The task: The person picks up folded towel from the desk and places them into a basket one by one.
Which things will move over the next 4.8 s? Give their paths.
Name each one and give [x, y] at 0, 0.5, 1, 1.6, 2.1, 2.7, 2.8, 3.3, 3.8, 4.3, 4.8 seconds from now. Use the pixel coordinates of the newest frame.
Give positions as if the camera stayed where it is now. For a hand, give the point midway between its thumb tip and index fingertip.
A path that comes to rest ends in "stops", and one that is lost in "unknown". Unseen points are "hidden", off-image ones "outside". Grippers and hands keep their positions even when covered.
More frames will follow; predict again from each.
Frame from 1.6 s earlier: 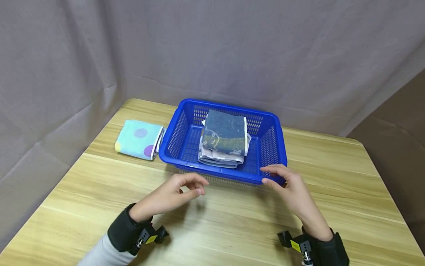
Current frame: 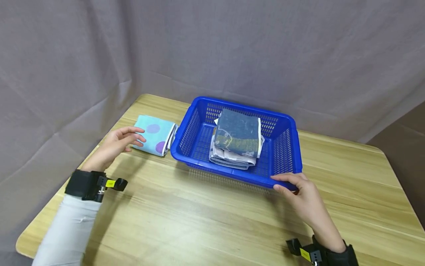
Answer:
light blue polka-dot folded towel: [153, 135] [153, 135] [153, 135] [153, 135] [152, 136] [152, 145] [153, 147] [156, 163] [157, 176] [162, 192] [172, 204]
left hand: [149, 133] [137, 125] [141, 122] [153, 120] [154, 124] [153, 134] [154, 137] [156, 150] [155, 162] [160, 177] [170, 187]

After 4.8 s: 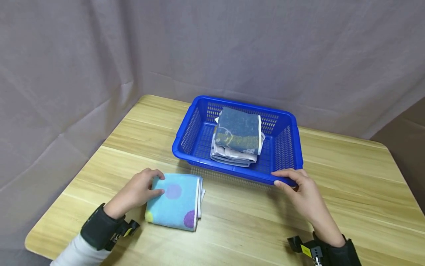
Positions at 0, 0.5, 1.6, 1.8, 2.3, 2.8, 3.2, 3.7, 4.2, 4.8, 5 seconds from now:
light blue polka-dot folded towel: [174, 201] [187, 213] [209, 231] [213, 233] [218, 235] stops
left hand: [172, 185] [185, 195] [205, 211] [210, 212] [213, 211] [201, 201] [197, 213] [201, 222] [200, 226] [204, 225] [208, 225]
right hand: [281, 176] [281, 176] [281, 176] [281, 176] [281, 175] [315, 182] [298, 228] [274, 235] [252, 235] [248, 236] [247, 233]

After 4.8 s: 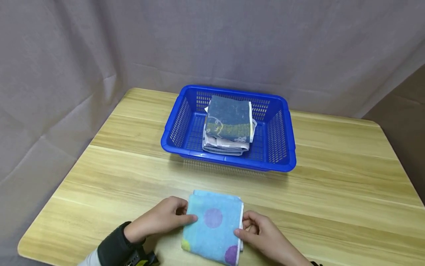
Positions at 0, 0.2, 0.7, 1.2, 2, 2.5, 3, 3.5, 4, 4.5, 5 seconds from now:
light blue polka-dot folded towel: [213, 226] [214, 225] [216, 225] [218, 219] [222, 220] [221, 228] [220, 228] [220, 224] [222, 219] [227, 207] [228, 195]
left hand: [198, 218] [202, 217] [207, 207] [211, 199] [213, 200] [211, 209] [209, 210] [209, 203] [210, 195] [214, 185] [215, 173]
right hand: [243, 225] [242, 222] [242, 219] [244, 208] [246, 206] [245, 215] [247, 213] [250, 209] [252, 202] [256, 190] [258, 179]

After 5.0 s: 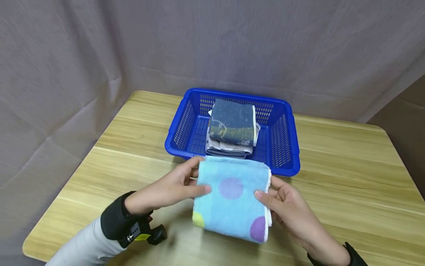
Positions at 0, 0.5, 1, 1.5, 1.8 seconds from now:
light blue polka-dot folded towel: [232, 198] [233, 189] [235, 178] [235, 166] hidden
left hand: [218, 176] [219, 170] [220, 160] [220, 148] unknown
right hand: [261, 183] [262, 175] [264, 165] [264, 154] unknown

